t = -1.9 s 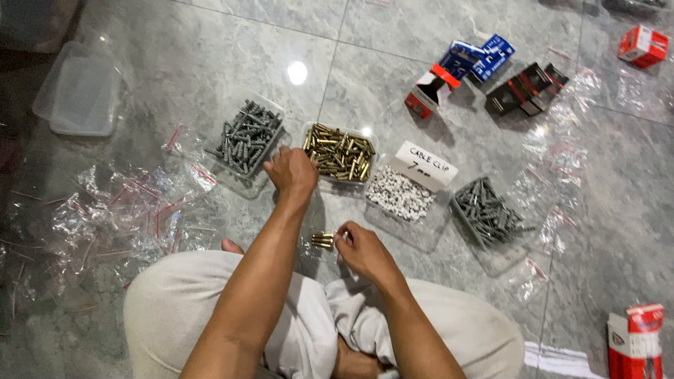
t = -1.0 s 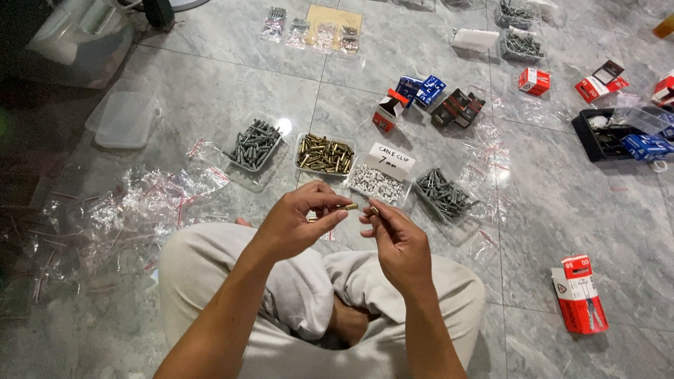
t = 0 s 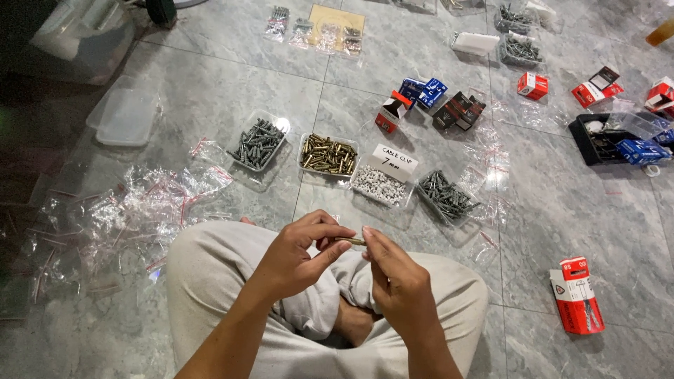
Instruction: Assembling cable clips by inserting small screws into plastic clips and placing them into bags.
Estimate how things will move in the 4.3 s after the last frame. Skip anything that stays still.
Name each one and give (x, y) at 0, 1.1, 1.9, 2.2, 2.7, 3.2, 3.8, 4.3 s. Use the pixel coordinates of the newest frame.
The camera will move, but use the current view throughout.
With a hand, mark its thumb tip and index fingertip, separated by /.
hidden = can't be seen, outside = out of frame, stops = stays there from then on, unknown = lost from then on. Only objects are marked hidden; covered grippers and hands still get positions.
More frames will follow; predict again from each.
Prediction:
brass sleeve anchor bolt: (354, 241) (331, 207) (335, 223) (340, 222) (343, 225) (328, 216) stops
left hand: (348, 249)/(355, 242) (335, 208)/(338, 205) (337, 223)/(340, 227) (340, 223)/(343, 227) (341, 228)/(347, 228) (330, 220)/(332, 219) stops
right hand: (371, 261)/(364, 233) (331, 221)/(336, 211) (318, 169)/(343, 152) (329, 165)/(332, 148) (315, 163)/(335, 140) (354, 171)/(352, 167) (345, 169)/(351, 170) (349, 164)/(351, 172)

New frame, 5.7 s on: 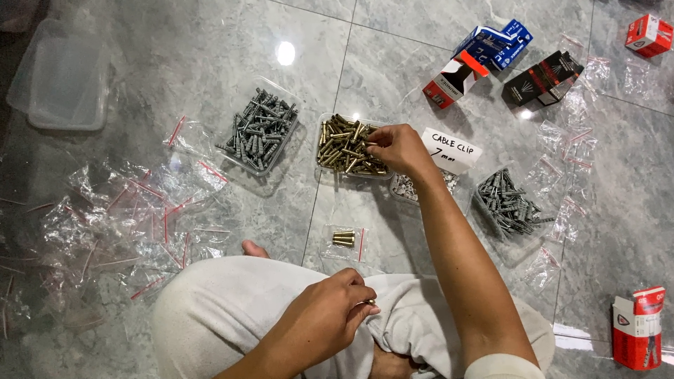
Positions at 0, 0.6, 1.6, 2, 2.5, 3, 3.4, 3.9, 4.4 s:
brass sleeve anchor bolt: (370, 302) (370, 302) (365, 292) (365, 271) (367, 259) (372, 255) (376, 275) (377, 270) (372, 255)
left hand: (371, 311)/(370, 309) (369, 312)/(369, 311) (369, 300)/(368, 295) (364, 284)/(367, 274) (370, 270)/(370, 264) (375, 272)/(373, 254) (377, 275)/(384, 261) (375, 275)/(383, 261) (371, 266)/(377, 251)
right hand: (370, 152)/(370, 143) (383, 164)/(382, 152) (382, 152)/(387, 159) (384, 163)/(383, 159) (388, 164)/(388, 159) (392, 253)/(395, 244) (384, 284)/(385, 282) (383, 278)/(385, 268) (409, 224)/(413, 215)

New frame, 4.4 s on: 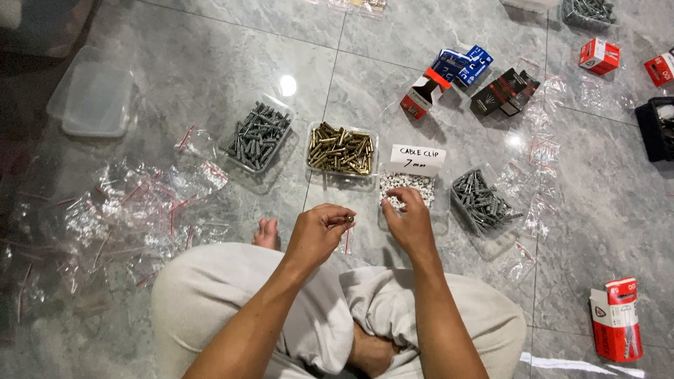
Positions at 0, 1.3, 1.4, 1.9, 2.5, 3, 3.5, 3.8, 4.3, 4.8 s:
brass sleeve anchor bolt: (349, 219) (356, 215) (357, 215) (359, 215) (358, 217) (364, 217) (363, 222) (364, 222) (362, 222) (354, 231)
left hand: (348, 228)/(353, 216) (354, 224)/(358, 213) (355, 224)/(358, 213) (356, 224)/(360, 215) (355, 225)/(361, 216) (359, 226)/(365, 218) (358, 229)/(365, 221) (358, 229)/(366, 223) (356, 230)/(363, 222) (352, 235)/(358, 228)
right hand: (385, 202)/(388, 195) (358, 167)/(361, 152) (357, 166)/(359, 151) (362, 170)/(363, 150) (367, 160)/(362, 160) (369, 145)/(360, 139) (331, 168)/(337, 147) (352, 158)/(346, 147) (361, 152)/(365, 141) (313, 152)/(352, 134)

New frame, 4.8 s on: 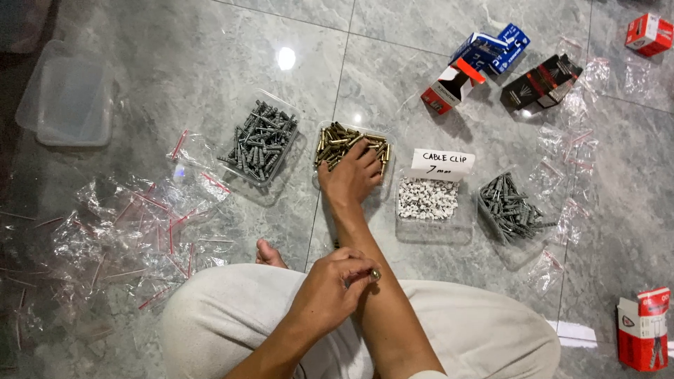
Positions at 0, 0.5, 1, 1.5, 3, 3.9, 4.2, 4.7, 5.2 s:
brass sleeve anchor bolt: (374, 275) (374, 275) (375, 277) (376, 277) (373, 259) (386, 300) (381, 289) (380, 275) (400, 287)
small metal nut: hidden hidden hidden hidden (385, 158) (392, 312) (387, 298) (387, 283) (405, 279)
left hand: (371, 281)/(378, 271) (371, 282)/(380, 270) (372, 285)/(382, 272) (371, 285)/(383, 270) (367, 268)/(376, 258) (382, 300)/(391, 285) (371, 289)/(384, 279) (370, 278)/(377, 271) (388, 307)/(388, 292)
right hand: (323, 162)/(366, 141) (330, 165)/(355, 138) (325, 163)/(365, 146) (328, 160)/(352, 138) (385, 164)/(393, 158) (397, 315)/(396, 312) (390, 304)/(388, 298) (390, 289)/(391, 283) (407, 288)/(406, 280)

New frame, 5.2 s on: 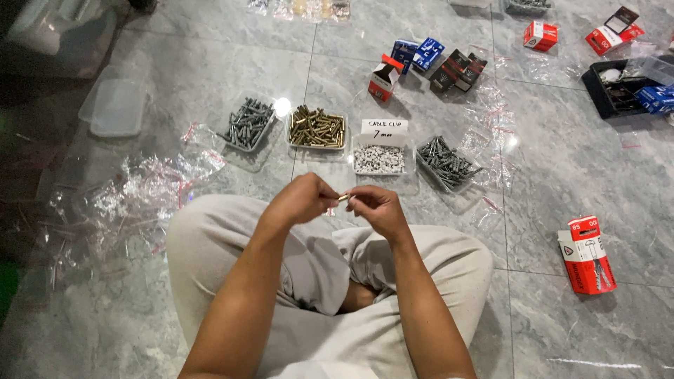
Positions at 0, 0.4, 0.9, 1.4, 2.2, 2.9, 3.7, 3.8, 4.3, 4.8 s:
left hand: (333, 206)/(335, 201) (332, 189)/(330, 186) (330, 177)/(332, 188) (339, 180)/(326, 201) (336, 175)/(325, 192) (344, 182)/(336, 203) (341, 183)/(331, 200) (335, 177)/(332, 200) stops
right hand: (351, 203)/(349, 195) (350, 197)/(349, 192) (346, 191)/(339, 205) (343, 185)/(338, 202) (344, 178)/(343, 196) (361, 174)/(352, 210) (355, 177)/(349, 210) (352, 177)/(345, 206) (347, 178)/(344, 209) (348, 181)/(342, 213)

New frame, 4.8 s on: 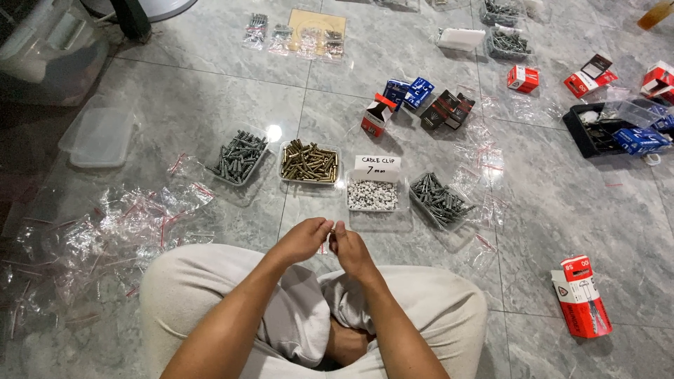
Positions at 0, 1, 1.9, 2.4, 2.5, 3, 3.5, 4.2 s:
left hand: (330, 220)/(322, 241) (337, 224)/(325, 239) (336, 224)/(327, 248) (338, 217)/(328, 239) (339, 229)/(327, 243) stops
right hand: (342, 221)/(335, 253) (355, 215)/(342, 249) (343, 216)/(340, 247) (349, 218)/(343, 246) (340, 221)/(351, 245) stops

